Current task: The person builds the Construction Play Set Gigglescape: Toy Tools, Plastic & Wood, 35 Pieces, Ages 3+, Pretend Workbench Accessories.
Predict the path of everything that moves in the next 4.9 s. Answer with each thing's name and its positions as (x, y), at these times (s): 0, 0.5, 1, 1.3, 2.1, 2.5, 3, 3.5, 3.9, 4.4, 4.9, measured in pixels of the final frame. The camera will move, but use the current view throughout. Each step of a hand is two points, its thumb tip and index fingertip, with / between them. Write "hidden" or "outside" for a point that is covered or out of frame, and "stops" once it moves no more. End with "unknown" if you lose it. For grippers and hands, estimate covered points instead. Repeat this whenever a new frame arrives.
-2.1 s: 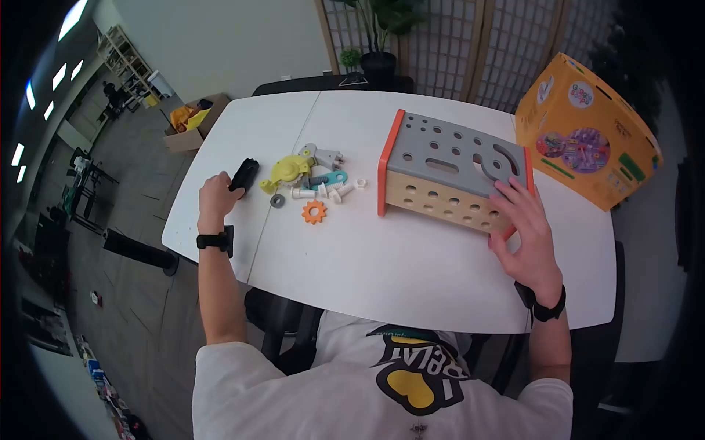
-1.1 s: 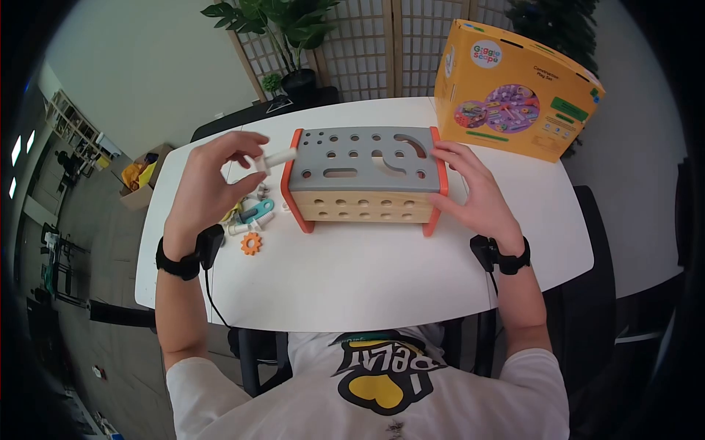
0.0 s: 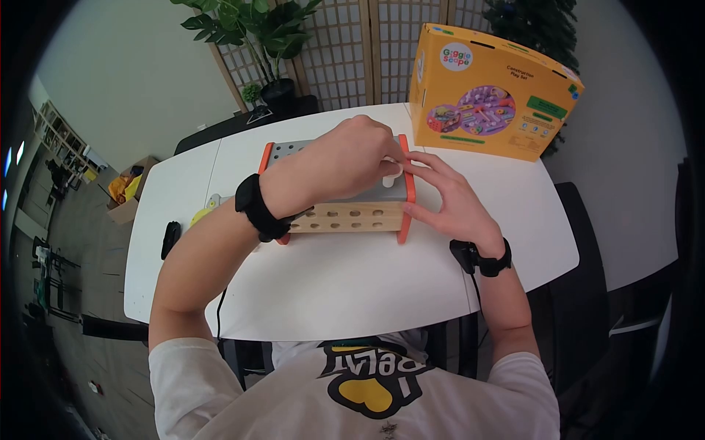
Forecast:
left hand: (388, 171)/(398, 164) (383, 168)/(379, 165) (392, 155)/(385, 155) (384, 169)/(385, 169) (391, 174)/(393, 168) (389, 182)/(390, 176) (387, 177)/(394, 178) (387, 176)/(390, 172) (385, 174)/(385, 165) (400, 176)/(398, 163) (392, 185)/(397, 178)

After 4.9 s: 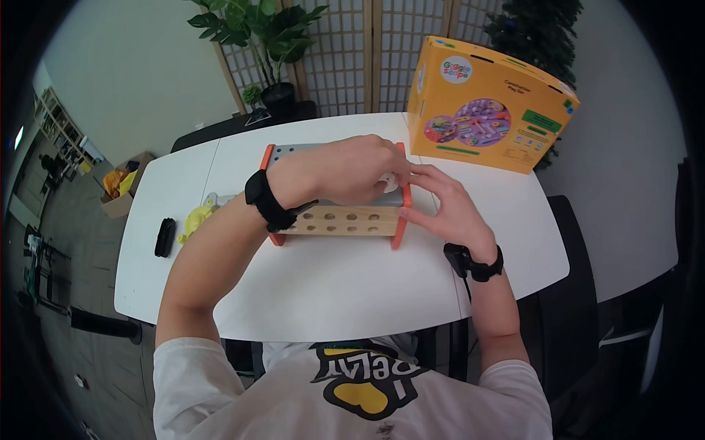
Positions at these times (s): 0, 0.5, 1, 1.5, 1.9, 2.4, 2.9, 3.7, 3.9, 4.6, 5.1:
long white toy bolt: (389, 183) (388, 183) (387, 185) (391, 185) (390, 189) (392, 190) (387, 190) (390, 191) (390, 192) (380, 197) (380, 197)
left hand: (390, 190)/(395, 183) (383, 178)/(394, 182) (384, 188)/(390, 186) (386, 186)/(385, 180) (380, 181)/(378, 177) (392, 177)/(395, 174) (381, 194)/(393, 196) (386, 190)/(386, 181) (383, 193)/(381, 184) (293, 191)/(296, 179) (214, 229)/(212, 221)
right hand: (403, 214)/(401, 176) (402, 214)/(400, 176) (403, 213)/(402, 177) (403, 213)/(402, 175) (403, 213)/(401, 176) (403, 214)/(401, 176) (404, 213)/(403, 176) (403, 213)/(402, 175) (403, 213)/(401, 175) (402, 218)/(400, 177) (399, 227)/(400, 189)

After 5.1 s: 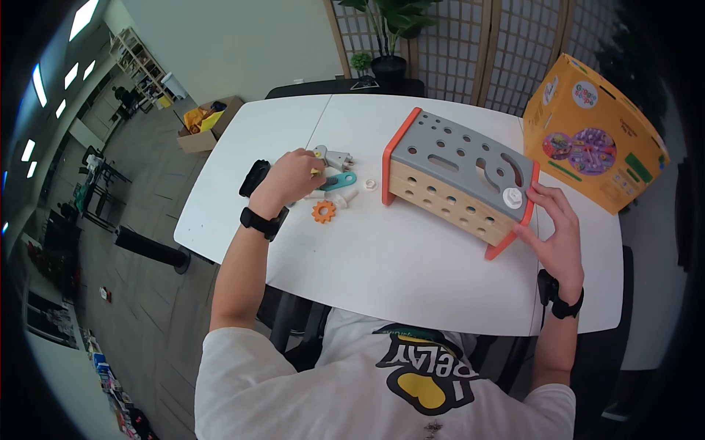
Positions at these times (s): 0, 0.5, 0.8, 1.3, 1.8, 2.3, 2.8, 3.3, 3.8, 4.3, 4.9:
wooden toy workbench with orange ends: (458, 179) (457, 179) (461, 180) (466, 181) (468, 181) (480, 200) (479, 192) (478, 198) (474, 211) (465, 213) (465, 215)
gray toy bolt: hidden (325, 184) (339, 173) (468, 225) (487, 216) (434, 194) stops
left hand: (321, 182)/(320, 173) (311, 186)/(317, 179) (327, 184)/(335, 171) (447, 241)/(450, 225) (469, 224)/(462, 205) (416, 257)/(439, 241) (414, 236)/(433, 230) (407, 226)/(415, 205) (398, 200)/(399, 181) (397, 237)/(399, 227) (282, 209)/(285, 192)
right hand: (519, 231)/(530, 194) (518, 231)/(528, 195) (518, 231)/(530, 196) (517, 231)/(529, 196) (518, 230)/(529, 195) (541, 222)/(544, 179) (536, 224)/(525, 206) (553, 191)/(541, 171) (550, 187)/(534, 169) (515, 142)/(507, 134) (487, 135)/(480, 128)

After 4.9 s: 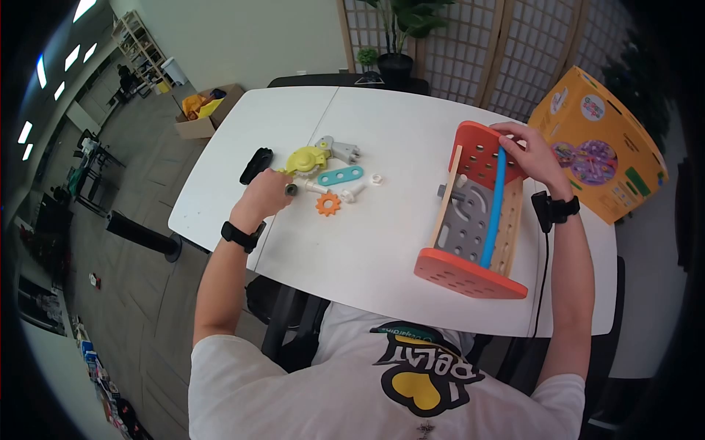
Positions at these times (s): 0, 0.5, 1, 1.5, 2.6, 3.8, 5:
gray toy bolt: (447, 192) (447, 192) (455, 194) (460, 195) (459, 194) (466, 196) hidden
gray toy nut: (291, 190) (305, 189) (472, 181) (519, 183) (463, 194) stops
left hand: (286, 199)/(290, 182) (307, 200)/(307, 186) (471, 193)/(468, 179) (460, 183)/(437, 173) (455, 189)/(438, 185) (460, 190)/(442, 190) (462, 190)/(441, 193)
right hand: (500, 138)/(492, 131) (505, 185)/(497, 163) (476, 205)/(475, 176) (517, 189)/(521, 182) (467, 198)/(470, 196) (464, 190)/(468, 205) (464, 180)/(470, 202)

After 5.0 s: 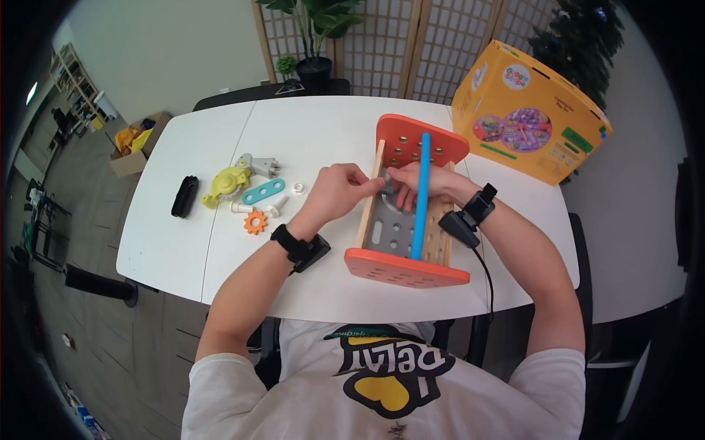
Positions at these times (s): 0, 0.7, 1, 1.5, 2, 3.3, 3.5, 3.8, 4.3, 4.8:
right hand: (385, 173)/(395, 194) (383, 175)/(391, 192) (381, 183)/(391, 199) (384, 187)/(393, 202) (385, 190)/(389, 194) (384, 184)/(389, 198) (383, 183)/(386, 195) (383, 185)/(387, 199) (384, 187)/(389, 198) (382, 190)/(389, 199)

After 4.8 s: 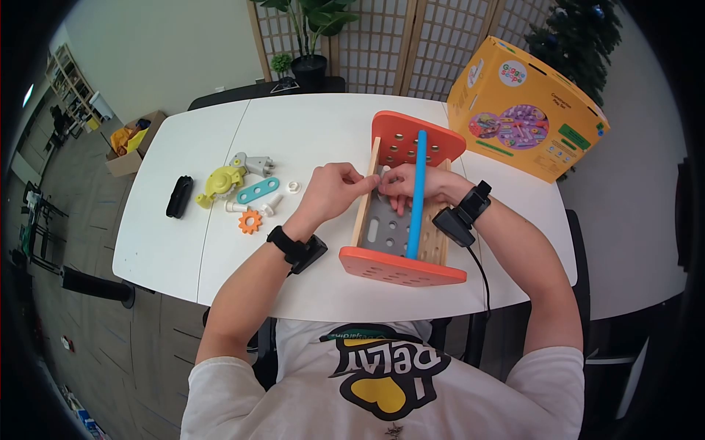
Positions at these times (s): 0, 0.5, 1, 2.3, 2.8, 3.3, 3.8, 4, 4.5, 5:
wooden toy workbench with orange ends: (404, 201) (404, 202) (404, 202) (405, 201) (407, 202) (401, 198) (388, 186) (388, 186) (403, 137) (395, 145)
left hand: (376, 181)/(356, 190) (375, 181)/(357, 190) (376, 181)/(357, 191) (375, 180)/(358, 189) (385, 220)/(377, 206) (339, 244)/(330, 225) (292, 159)/(300, 194) (302, 166)/(318, 206) (295, 118)/(310, 116) (308, 137)/(316, 126)
right hand: (377, 188)/(385, 196) (377, 184)/(381, 192) (378, 182)/(382, 193) (374, 181)/(381, 198) (421, 173)/(423, 174) (463, 144)/(463, 141) (472, 137)/(452, 159) (459, 141)/(438, 154) (499, 119)/(470, 119) (457, 172)/(452, 144)

